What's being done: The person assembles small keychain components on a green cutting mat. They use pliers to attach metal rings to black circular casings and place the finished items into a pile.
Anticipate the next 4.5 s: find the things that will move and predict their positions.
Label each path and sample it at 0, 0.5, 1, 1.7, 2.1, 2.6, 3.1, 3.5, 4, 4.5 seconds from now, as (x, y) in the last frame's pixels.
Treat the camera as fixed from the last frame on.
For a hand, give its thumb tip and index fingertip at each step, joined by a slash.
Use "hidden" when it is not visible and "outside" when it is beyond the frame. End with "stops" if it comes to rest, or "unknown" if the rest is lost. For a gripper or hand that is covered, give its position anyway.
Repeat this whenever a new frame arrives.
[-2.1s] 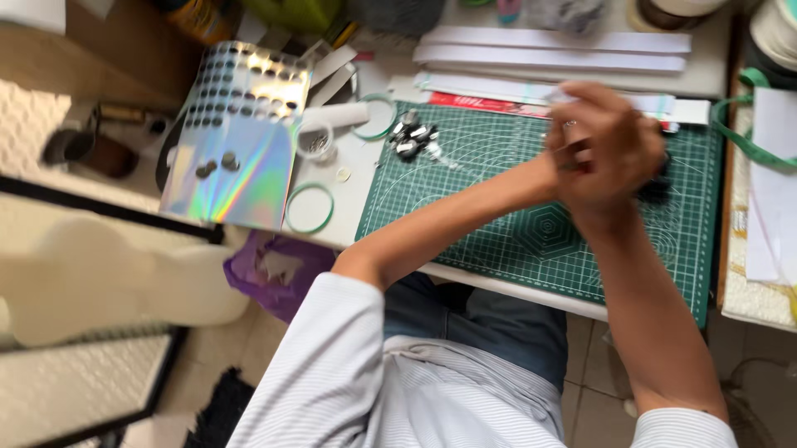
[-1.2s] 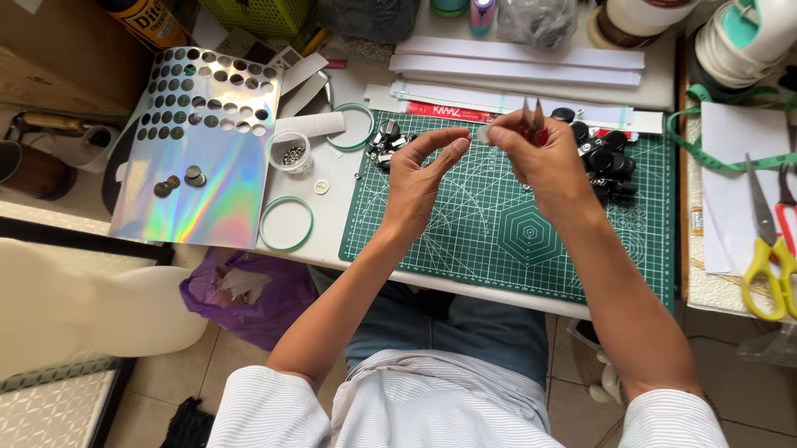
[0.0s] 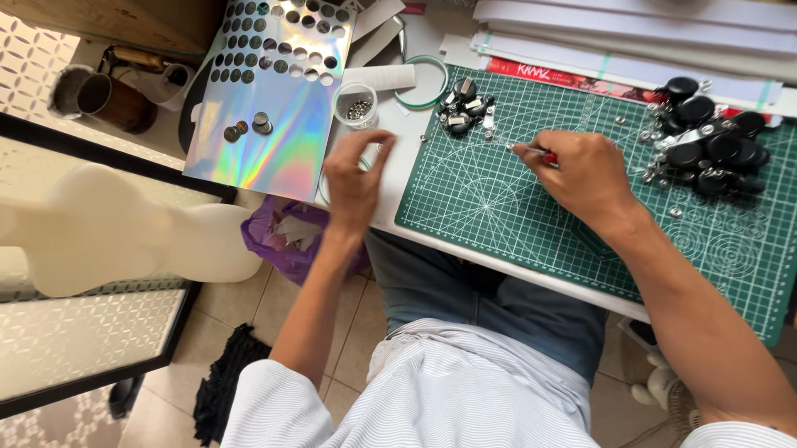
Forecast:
red-handled snips: (538, 153) (531, 163) (528, 159) outside outside outside outside outside outside outside
left hand: (396, 145)/(391, 138) (374, 153)/(374, 143) (377, 149)/(379, 138) (387, 149)/(383, 143) (390, 157)/(391, 147) (384, 156)/(392, 140) (392, 156)/(395, 163) (414, 275)/(413, 275) (409, 258)/(401, 257) (517, 226)/(518, 221)
right hand: (521, 151)/(536, 162) (514, 162)/(537, 169) (514, 161)/(534, 166) outside outside outside outside outside outside outside

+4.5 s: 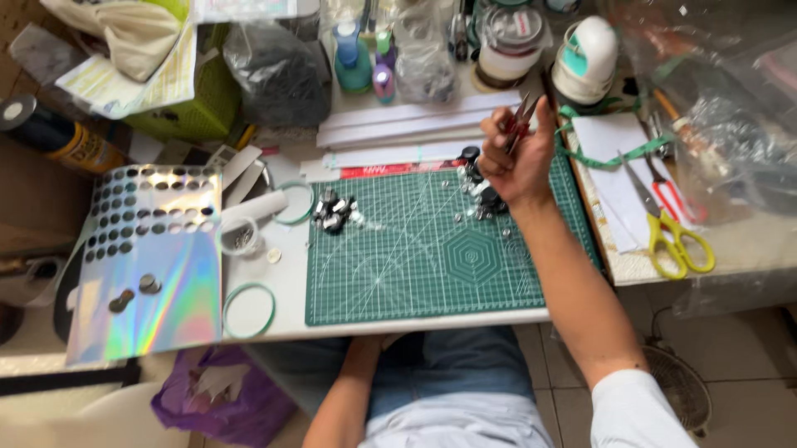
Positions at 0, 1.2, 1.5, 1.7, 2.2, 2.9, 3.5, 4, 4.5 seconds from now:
red-handled snips: (518, 124) (490, 154) (497, 147) (496, 147) (495, 147) (496, 147) (484, 155) (484, 153) (495, 148)
left hand: (408, 291)/(410, 286) (405, 282)/(403, 279) (407, 280)/(404, 278) (407, 279)/(404, 277) (407, 279)/(403, 276) (410, 273)/(406, 271) (416, 275)/(410, 275) stops
right hand: (558, 69)/(490, 99) (550, 95)/(425, 147) (558, 82)/(426, 133) (559, 79)/(423, 130) (559, 77)/(423, 126) (552, 81)/(425, 134) (529, 89)/(409, 147) (531, 86)/(411, 143) (548, 87)/(426, 138)

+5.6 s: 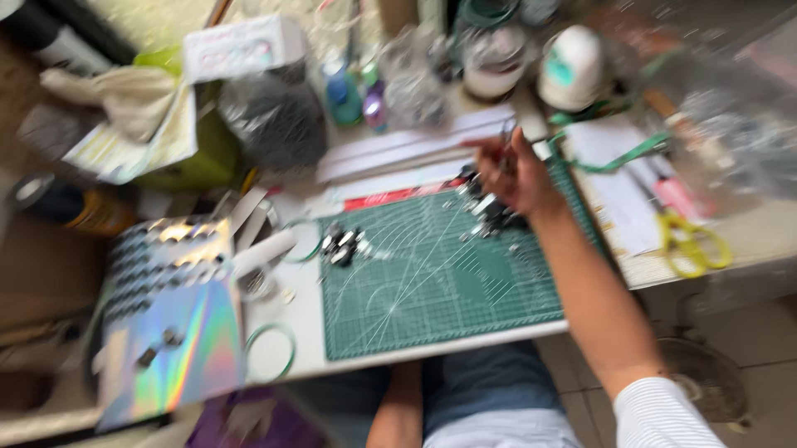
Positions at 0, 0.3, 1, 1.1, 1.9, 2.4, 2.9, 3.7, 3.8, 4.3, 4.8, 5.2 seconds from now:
red-handled snips: (507, 149) (526, 139) (401, 261) (402, 262) (430, 196) (463, 183) (455, 203) (475, 194) (479, 187) (491, 202) (466, 199) (448, 208)
black round badge reel with label: hidden hidden (331, 232) (331, 232) (379, 178) (393, 188) (399, 198) (418, 185) (418, 184) (414, 189) stops
left hand: (440, 291)/(431, 291) (443, 312)/(433, 310) (329, 235)/(315, 220) (336, 227)/(319, 210) (371, 158)/(393, 149) (392, 178)/(407, 175) (382, 183)/(413, 190) (414, 199)/(416, 173) (414, 200)/(414, 172) (416, 207)/(410, 175) stops
right hand: (517, 97)/(437, 126) (502, 99)/(494, 112) (393, 265)/(405, 255) (393, 268)/(403, 256) (416, 196)/(425, 188) (438, 177)/(445, 174) (421, 205)/(423, 178) (440, 187)/(447, 181) (446, 180)/(451, 174) (481, 207)/(487, 160) (445, 208)/(459, 172) (427, 214)/(437, 179)

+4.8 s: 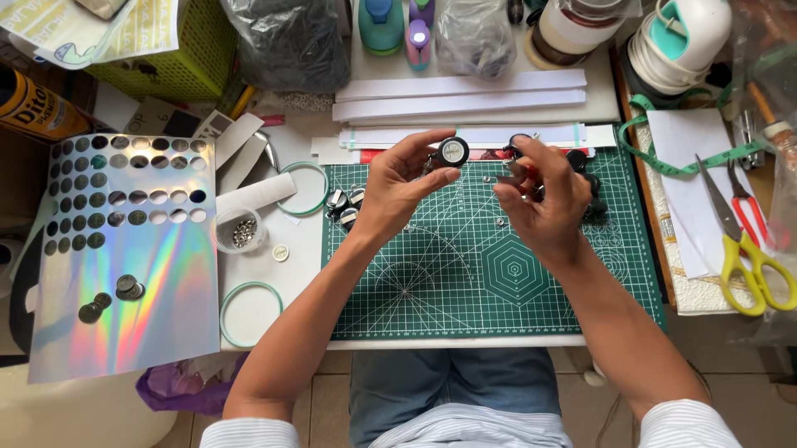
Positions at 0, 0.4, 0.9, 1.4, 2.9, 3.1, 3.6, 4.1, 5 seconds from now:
red-handled snips: (523, 178) (501, 185) (539, 227) (492, 172) (482, 167) (483, 167) (481, 168) (490, 166) (472, 172)
left hand: (455, 176)/(452, 132) (453, 176)/(450, 132) (458, 183)/(452, 136) (451, 169)/(446, 122) (455, 174)/(453, 127) (455, 174)/(453, 127) (453, 177)/(453, 131) (456, 178)/(451, 131) (446, 177)/(431, 143)
right hand: (495, 183)/(522, 142) (472, 186)/(495, 146) (495, 228)/(521, 187) (469, 169)/(479, 132) (461, 175)/(465, 133) (461, 175)/(465, 133) (461, 176)/(466, 136) (471, 174)/(477, 132) (455, 185)/(455, 144)

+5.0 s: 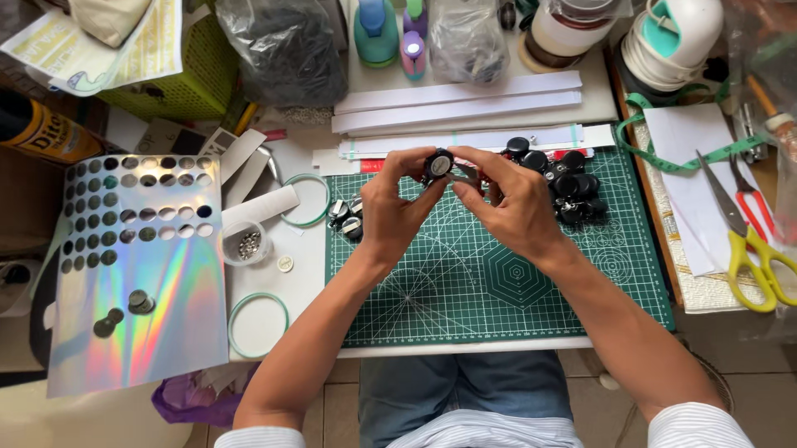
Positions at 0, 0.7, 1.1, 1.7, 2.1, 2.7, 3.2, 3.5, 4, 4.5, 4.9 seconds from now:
left hand: (445, 181)/(429, 149) (446, 183)/(432, 150) (447, 183)/(433, 150) (449, 182)/(436, 151) (450, 183)/(437, 151) (449, 181)/(436, 148) (448, 184)/(436, 150) (448, 185)/(438, 148) (446, 187)/(445, 147) (443, 191)/(449, 150) (441, 192)/(451, 151)
right hand: (454, 189)/(453, 148) (456, 190)/(453, 149) (455, 190)/(454, 151) (456, 190)/(454, 153) (459, 189)/(457, 153) (458, 190)/(456, 152) (455, 191)/(457, 154) stops

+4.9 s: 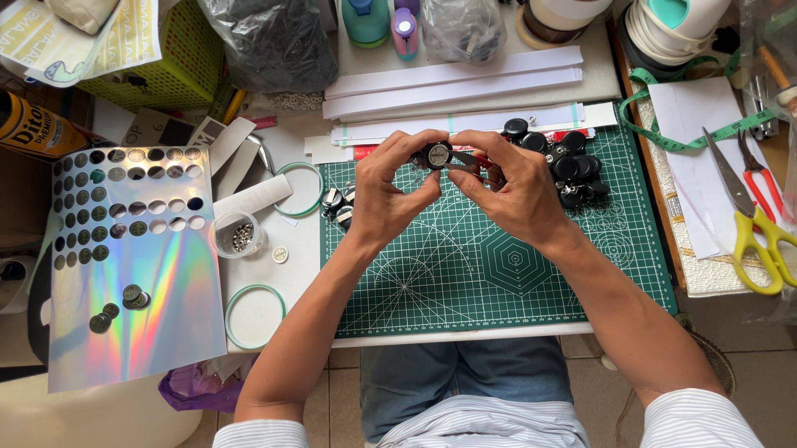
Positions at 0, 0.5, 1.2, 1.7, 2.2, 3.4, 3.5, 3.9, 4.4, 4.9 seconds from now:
right hand: (451, 177)/(454, 140) (449, 177)/(450, 140) (451, 181)/(455, 147) (450, 179)/(453, 147) (450, 180)/(452, 147) (451, 179)/(449, 146) (450, 180)/(450, 146) (466, 167)/(458, 132) (456, 176)/(454, 135) (454, 179)/(452, 139)

